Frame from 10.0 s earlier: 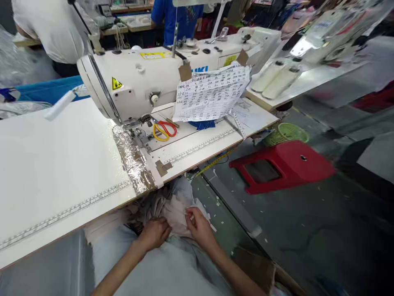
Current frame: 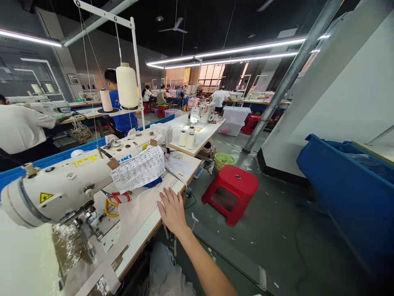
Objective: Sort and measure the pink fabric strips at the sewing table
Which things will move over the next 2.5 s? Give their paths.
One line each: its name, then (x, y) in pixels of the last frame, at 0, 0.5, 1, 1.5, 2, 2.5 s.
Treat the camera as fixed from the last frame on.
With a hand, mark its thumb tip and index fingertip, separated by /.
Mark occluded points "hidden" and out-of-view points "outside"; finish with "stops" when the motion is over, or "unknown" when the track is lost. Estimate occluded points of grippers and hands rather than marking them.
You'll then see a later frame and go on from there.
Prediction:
pale pink fabric strip: (117, 245) (79, 288) outside hidden hidden hidden
right hand: (159, 201)/(159, 194) (149, 230)/(146, 217) (145, 287)/(140, 289) outside outside outside

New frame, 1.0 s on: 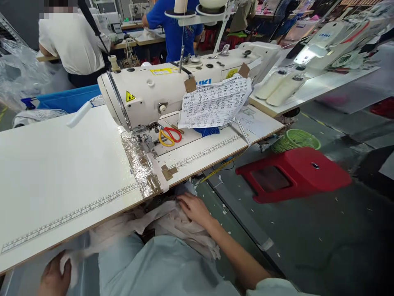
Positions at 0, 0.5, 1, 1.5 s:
right hand: (182, 202)/(177, 201) (189, 237)/(186, 239) (195, 226)/(193, 223) (189, 225)/(188, 224)

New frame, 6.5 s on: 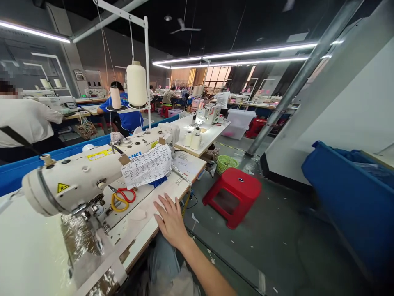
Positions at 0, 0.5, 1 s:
pale pink fabric strip: (114, 253) (98, 270) outside
right hand: (156, 214)/(153, 204) (162, 222)/(155, 216) (154, 278)/(156, 272)

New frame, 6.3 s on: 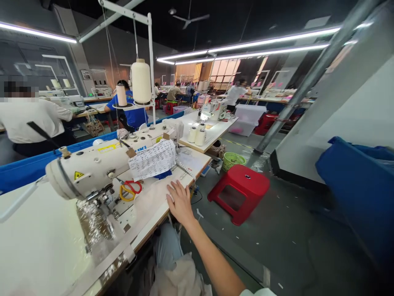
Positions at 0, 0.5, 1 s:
pale pink fabric strip: (120, 245) outside outside
right hand: (169, 195)/(166, 187) (167, 233)/(159, 234) (164, 251)/(169, 255)

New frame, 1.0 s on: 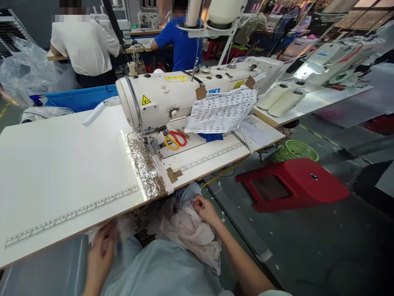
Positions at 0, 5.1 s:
left hand: (115, 235)/(114, 226) (70, 256)/(69, 251)
right hand: (192, 200)/(195, 205) (184, 221)/(180, 223)

